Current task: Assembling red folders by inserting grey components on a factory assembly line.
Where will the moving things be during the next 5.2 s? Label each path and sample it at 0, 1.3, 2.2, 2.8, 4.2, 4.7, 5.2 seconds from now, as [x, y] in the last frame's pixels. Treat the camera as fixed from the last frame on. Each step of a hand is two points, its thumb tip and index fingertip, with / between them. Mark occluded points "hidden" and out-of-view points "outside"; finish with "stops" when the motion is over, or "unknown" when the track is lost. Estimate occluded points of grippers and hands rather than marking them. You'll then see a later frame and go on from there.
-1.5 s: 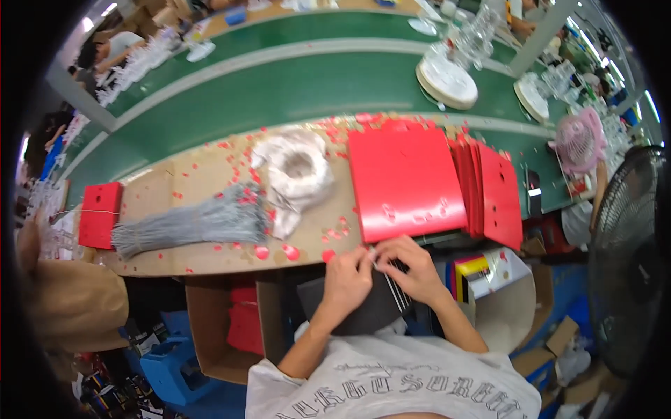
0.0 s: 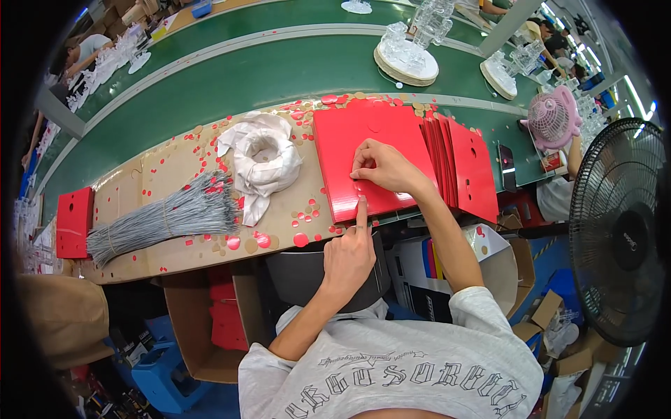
black sheets with white adhesive strips: [315, 277] [315, 277] [315, 277] [353, 283] [354, 261] [348, 280] [351, 282]
glossy red sheet with holes: [374, 160] [374, 160] [375, 152] [439, 142] [482, 171] stops
left hand: [367, 231]/[360, 197] [356, 229]/[357, 193] [357, 228]/[357, 197] [366, 244]/[365, 237] [330, 207]/[329, 221] [344, 220]/[343, 228] [346, 218]/[344, 226]
right hand: [354, 176]/[359, 172] [366, 134]/[370, 117] [371, 114]/[371, 95] [449, 84]/[448, 77] [365, 255]/[353, 241] [359, 250]/[356, 243] [359, 252]/[355, 244]

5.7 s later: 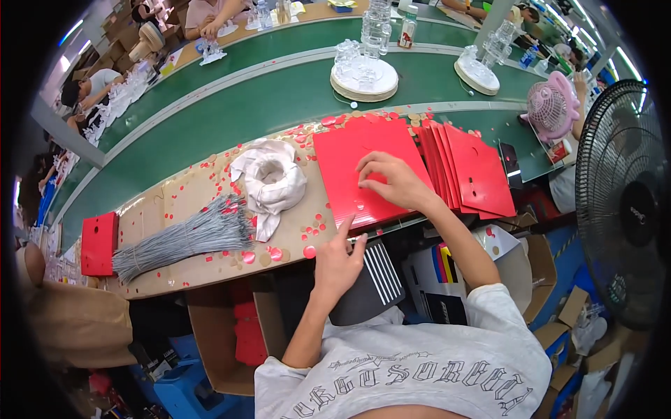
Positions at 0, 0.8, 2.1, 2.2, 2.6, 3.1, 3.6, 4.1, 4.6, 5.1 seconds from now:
black sheets with white adhesive strips: [364, 289] [364, 289] [364, 289] [364, 289] [364, 289] [364, 289] [364, 289] [364, 289] [364, 289] [343, 292]
glossy red sheet with holes: [369, 173] [369, 173] [369, 173] [369, 173] [369, 173] [369, 177] [371, 164] [380, 169] [387, 178] [396, 185]
left hand: [363, 238]/[352, 214] [366, 235]/[358, 210] [366, 235]/[359, 211] [366, 235]/[359, 211] [365, 233]/[359, 209] [373, 235]/[360, 210] [373, 237]/[361, 208] [371, 245]/[362, 209] [370, 243]/[362, 209] [375, 247]/[368, 214]
right hand: [363, 184]/[366, 181] [364, 177]/[362, 170] [360, 178]/[359, 161] [366, 172]/[364, 153] [371, 155]/[369, 143] [359, 137]/[359, 126] [381, 129]/[361, 107] [401, 134]/[376, 118] [405, 143]/[387, 124] [393, 156]/[399, 142]

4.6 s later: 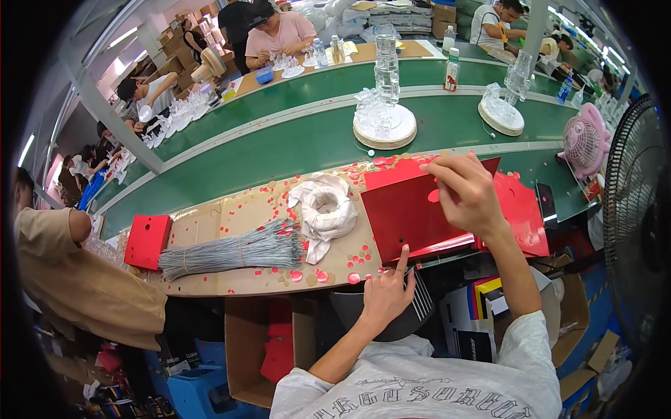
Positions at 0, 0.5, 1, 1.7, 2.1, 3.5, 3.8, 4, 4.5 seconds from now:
black sheets with white adhesive strips: [367, 312] [379, 315] [407, 321] [258, 242] [256, 236] [263, 233] stops
glossy red sheet with holes: [425, 212] [432, 219] [536, 172] [513, 212] [501, 213] hidden hidden hidden hidden
stack of punched red sheets: [516, 218] [516, 218] [516, 218] [516, 218] [516, 218] [508, 207] [527, 205] [534, 180] [520, 188]
left hand: [410, 274]/[405, 242] [414, 277]/[410, 247] [391, 289]/[394, 282] [225, 191]/[219, 191] [259, 170]/[249, 163] [476, 178]/[470, 178] [498, 178]/[498, 180] [503, 163]/[499, 158] [479, 178]/[486, 159]
right hand: [443, 183]/[428, 167] [433, 194]/[438, 182] [542, 113]/[541, 119] [503, 168]/[507, 170] [538, 201]/[540, 202] [522, 210]/[519, 215] [540, 215]/[540, 211] [543, 204]/[547, 198] [518, 220]/[532, 206]

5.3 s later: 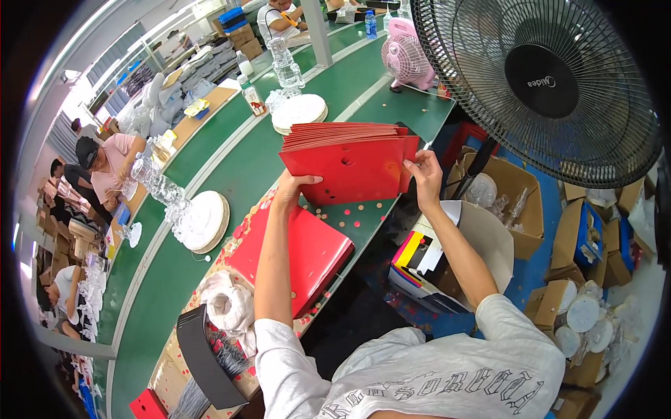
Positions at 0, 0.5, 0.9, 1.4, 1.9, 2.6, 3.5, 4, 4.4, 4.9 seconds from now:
left hand: [319, 179]/[316, 159] [322, 179]/[318, 160] [320, 181]/[317, 161] [322, 178]/[314, 159] [313, 175]/[277, 166] [317, 177]/[303, 175] [309, 179]/[307, 173] [310, 161]/[298, 154] [335, 135]/[313, 128] [332, 139]/[328, 141]
right hand: [408, 161]/[410, 157] [412, 159]/[405, 150] [416, 157]/[413, 144] [406, 162]/[401, 149] [403, 166]/[397, 153] [403, 168]/[395, 157] [402, 167]/[389, 158] [374, 161]/[385, 144] [380, 148]/[397, 137] [381, 148]/[387, 140]

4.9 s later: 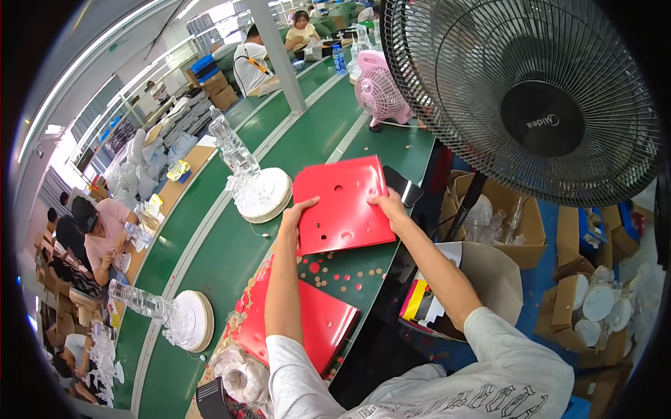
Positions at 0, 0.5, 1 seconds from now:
stack of punched red sheets: [342, 205] [337, 223] [338, 226]
left hand: [317, 196]/[314, 197] [316, 247]/[308, 218] [315, 240]/[309, 213]
right hand: [369, 197]/[375, 186] [379, 234]/[380, 204] [368, 227]/[370, 198]

